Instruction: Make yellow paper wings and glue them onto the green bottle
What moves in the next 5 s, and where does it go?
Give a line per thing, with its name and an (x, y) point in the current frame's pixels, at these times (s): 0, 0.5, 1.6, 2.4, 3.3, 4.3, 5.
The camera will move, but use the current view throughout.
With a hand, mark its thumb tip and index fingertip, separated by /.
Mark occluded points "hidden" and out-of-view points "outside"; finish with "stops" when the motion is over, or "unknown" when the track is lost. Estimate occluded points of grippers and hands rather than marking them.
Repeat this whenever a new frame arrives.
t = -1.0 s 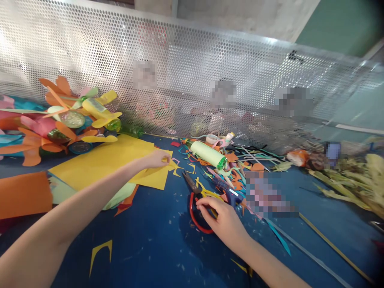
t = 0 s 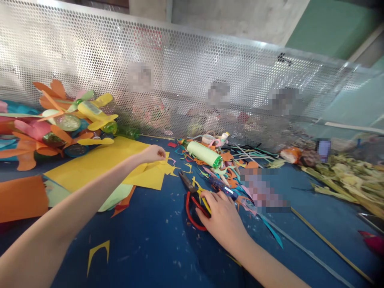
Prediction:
scissors with red and yellow handles: (195, 198) (193, 189) (184, 168) stops
yellow paper wing cutout: (166, 166) (167, 164) (189, 183) (184, 205) (187, 209) stops
blue hot glue gun: (225, 190) (225, 190) (225, 190) (222, 190) (213, 191) (199, 196) (199, 196)
left hand: (164, 160)/(165, 160) (161, 160)/(162, 161) (176, 176)/(174, 177) (183, 224)/(189, 226) (184, 231)/(188, 231) (181, 230)/(188, 225) (180, 230)/(187, 228)
right hand: (201, 208)/(200, 198) (202, 194)/(204, 190) (190, 173)/(187, 172) (215, 197)/(231, 210) (209, 201)/(208, 202) (199, 206)/(197, 204) (200, 206)/(197, 200)

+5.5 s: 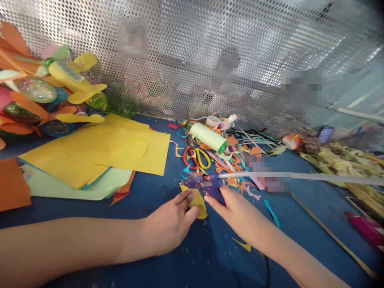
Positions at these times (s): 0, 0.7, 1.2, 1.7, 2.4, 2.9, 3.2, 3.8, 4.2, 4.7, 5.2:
blue hot glue gun: (209, 186) (219, 183) (238, 172) (231, 177) stops
thin yellow strip: hidden hidden hidden hidden (193, 197) (195, 174) (190, 181) stops
left hand: (188, 217)/(197, 216) (189, 218)/(193, 218) (187, 216)/(193, 215) (190, 216)/(195, 215) (188, 197)/(193, 199) (200, 227)/(201, 206) (200, 227)/(201, 205) (200, 225)/(202, 206) stops
right hand: (209, 196)/(204, 189) (217, 193)/(218, 192) (231, 182)/(232, 189) (231, 178)/(232, 187) (201, 199)/(196, 198) (203, 175)/(200, 175) (197, 180)/(193, 180) (195, 182)/(192, 184) (194, 182)/(192, 184) (194, 182)/(190, 185) (199, 180)/(197, 179)

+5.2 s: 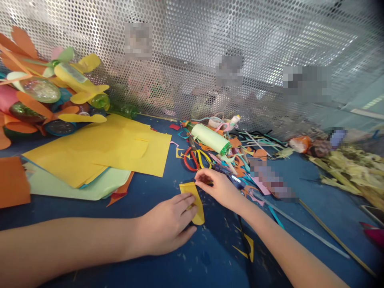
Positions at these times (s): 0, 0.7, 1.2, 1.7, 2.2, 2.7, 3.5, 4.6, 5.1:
yellow paper wing cutout: (195, 202) (195, 202) (195, 202) (194, 205) (184, 199) (179, 202) (184, 203) (186, 198) (184, 202)
left hand: (196, 230)/(199, 210) (196, 228)/(199, 210) (196, 230)/(200, 211) (186, 194)/(192, 191) (184, 183)/(188, 181) (184, 182)/(186, 180) (183, 181)/(184, 183) (181, 182)/(183, 182) (180, 183)/(184, 184)
right hand: (198, 182)/(196, 181) (196, 184)/(193, 187) (196, 184)/(193, 187) (196, 185)/(192, 185) (196, 183)/(194, 179) (192, 188)/(189, 185) (195, 186)/(188, 183) (195, 184)/(195, 183) (195, 187)/(196, 185)

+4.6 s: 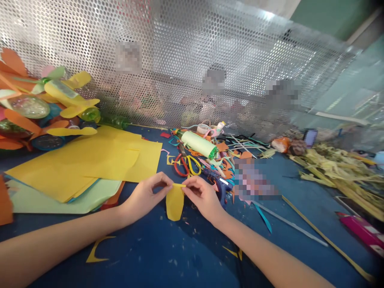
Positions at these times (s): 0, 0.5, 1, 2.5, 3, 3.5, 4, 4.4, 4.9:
yellow paper wing cutout: (175, 202) (173, 206) (173, 204) (172, 210) (168, 211) (168, 214) (166, 213) (170, 213) (172, 204)
thin yellow strip: (178, 185) (176, 187) (178, 186) (177, 189) (175, 190) (174, 190) (174, 193) (173, 191) (175, 184)
left hand: (170, 187)/(172, 187) (170, 188)/(173, 189) (169, 188)/(173, 190) (173, 190)/(177, 189) (174, 190)/(176, 191) (172, 190)/(175, 191) (172, 193)/(178, 194) (174, 196)/(178, 190) (170, 185)/(173, 184)
right hand: (184, 188)/(183, 187) (183, 191)/(184, 189) (187, 185)/(185, 179) (183, 191)/(181, 189) (181, 194)/(178, 188) (182, 193)/(178, 191) (180, 196)/(179, 193) (180, 194)/(180, 193) (184, 187)/(181, 185)

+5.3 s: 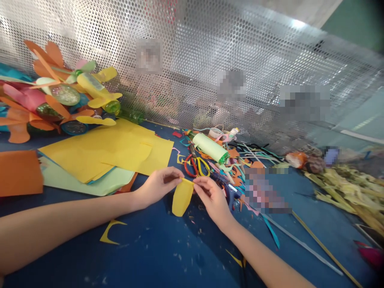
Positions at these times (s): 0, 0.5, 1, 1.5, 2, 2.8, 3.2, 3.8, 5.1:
yellow paper wing cutout: (182, 198) (182, 194) (186, 201) (183, 197) (182, 206) (184, 199) (185, 209) (184, 201) (186, 199)
thin yellow strip: (187, 181) (188, 177) (188, 183) (188, 179) (187, 187) (188, 182) (187, 191) (191, 187) (190, 182)
left hand: (181, 180)/(183, 180) (180, 176)/(181, 176) (184, 186)/(187, 184) (181, 179)/(183, 179) (184, 186)/(185, 185) (182, 181)/(184, 180) (186, 189)/(187, 189) (186, 182)/(186, 188) (185, 181)/(184, 181)
right hand: (196, 185)/(195, 182) (199, 181)/(198, 187) (195, 186)/(194, 187) (202, 180)/(199, 186) (191, 189)/(193, 190) (198, 185)/(193, 184) (189, 197)/(188, 185) (192, 190)/(194, 190) (196, 186)/(195, 185)

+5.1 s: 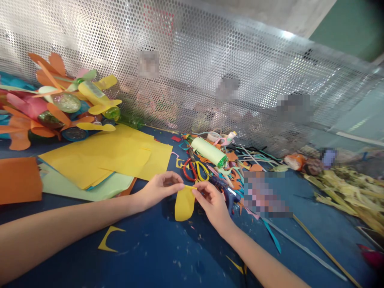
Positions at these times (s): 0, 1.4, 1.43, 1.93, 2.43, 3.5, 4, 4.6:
scissors with red and yellow handles: (196, 169) (196, 169) (196, 169) (196, 169) (196, 169) (193, 163) (206, 159) (201, 189)
yellow paper wing cutout: (185, 203) (187, 198) (186, 198) (185, 200) (172, 196) (175, 187) (172, 177) (166, 166)
thin yellow strip: (189, 186) (188, 184) (188, 184) (188, 186) (184, 188) (178, 179) (174, 169) (169, 160)
left hand: (184, 185)/(183, 185) (170, 167)/(172, 176) (170, 167)/(172, 177) (183, 188)/(183, 185) (183, 184)/(183, 184) (182, 180)/(185, 181) (178, 171)/(181, 172) (175, 163)/(176, 166)
right hand: (195, 190)/(194, 189) (196, 188)/(196, 187) (196, 188)/(196, 187) (195, 189)/(194, 189) (189, 196)/(188, 197) (193, 164)/(197, 164) (197, 156)/(200, 164) (190, 190)/(196, 191)

